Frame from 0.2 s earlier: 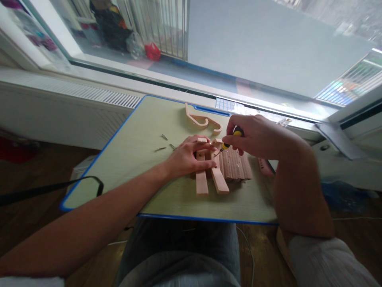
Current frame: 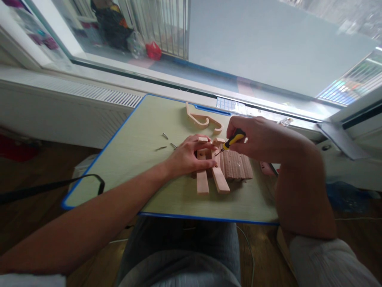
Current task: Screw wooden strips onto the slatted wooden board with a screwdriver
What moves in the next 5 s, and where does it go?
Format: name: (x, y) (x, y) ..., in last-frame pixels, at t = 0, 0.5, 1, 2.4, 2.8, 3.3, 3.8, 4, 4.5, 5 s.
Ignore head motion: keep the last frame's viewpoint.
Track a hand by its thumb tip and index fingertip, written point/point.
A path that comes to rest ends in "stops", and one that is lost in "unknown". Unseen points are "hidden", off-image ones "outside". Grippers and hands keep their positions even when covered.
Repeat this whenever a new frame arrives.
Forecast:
yellow and black screwdriver: (232, 141) (230, 139) (226, 139) (225, 134) (220, 139) (219, 141) (223, 136) (225, 135) (222, 141) (229, 138)
right hand: (233, 145)/(230, 140) (225, 143)/(231, 140) (227, 144)/(222, 136) (218, 136)/(226, 133) (224, 144)/(216, 138) (224, 147)/(215, 140) (222, 138)/(221, 133) (221, 136)/(224, 133) (223, 145)/(215, 142) (223, 137)/(226, 135)

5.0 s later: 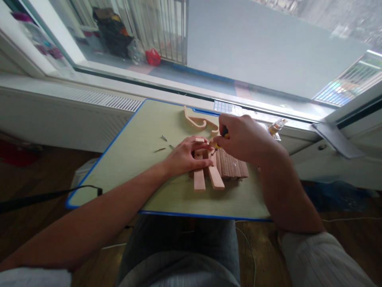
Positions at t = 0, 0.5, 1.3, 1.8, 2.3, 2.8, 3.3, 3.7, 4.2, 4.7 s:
right hand: (218, 137)/(220, 135) (223, 144)/(220, 141) (220, 144)/(218, 140) (223, 141)/(222, 141) (226, 145)/(219, 142) (226, 144)/(222, 143) (219, 142)/(226, 142) (213, 140)/(227, 142) (220, 146)/(219, 141) (218, 141)/(224, 142)

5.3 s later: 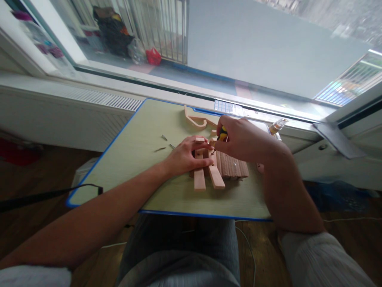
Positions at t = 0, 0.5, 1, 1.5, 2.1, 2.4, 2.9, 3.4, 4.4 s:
right hand: (216, 142)/(219, 135) (224, 142)/(224, 142) (216, 139)/(225, 140) (227, 143)/(226, 141) (217, 139)/(228, 143) (217, 143)/(219, 136) (226, 141)/(220, 142) (227, 140)/(219, 139) (220, 145)/(212, 141)

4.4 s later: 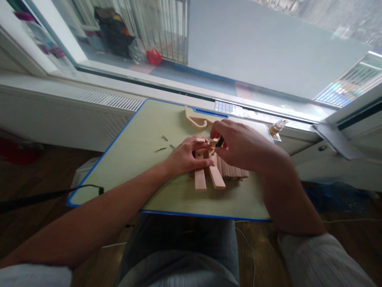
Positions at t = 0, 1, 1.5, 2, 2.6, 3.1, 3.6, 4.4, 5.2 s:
right hand: (221, 146)/(213, 141) (221, 145)/(212, 141) (217, 143)/(218, 140) (226, 144)/(220, 143) (217, 143)/(222, 141) (228, 142)/(222, 139) (217, 141)/(223, 138) (220, 142)/(219, 138) (226, 149)/(220, 145)

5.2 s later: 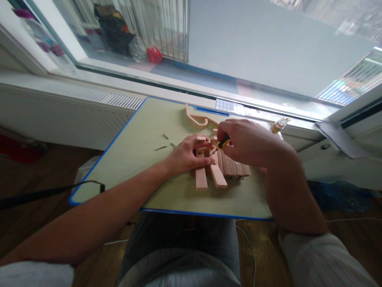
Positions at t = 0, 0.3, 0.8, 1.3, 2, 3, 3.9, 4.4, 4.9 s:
right hand: (228, 147)/(221, 143) (229, 144)/(221, 140) (226, 141)/(220, 138) (226, 141)/(220, 137) (223, 141)/(221, 138) (220, 143)/(223, 141) (218, 141)/(218, 132) (222, 140)/(216, 139) (216, 138)/(217, 135)

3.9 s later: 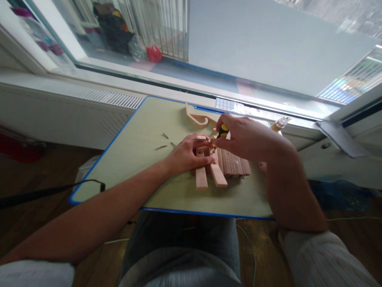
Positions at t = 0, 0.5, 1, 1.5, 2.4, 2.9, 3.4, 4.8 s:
right hand: (218, 140)/(218, 131) (222, 139)/(217, 138) (216, 137)/(218, 134) (223, 144)/(215, 142) (212, 139)/(217, 137) (221, 143)/(216, 139) (216, 139)/(217, 135) (215, 137)/(213, 136)

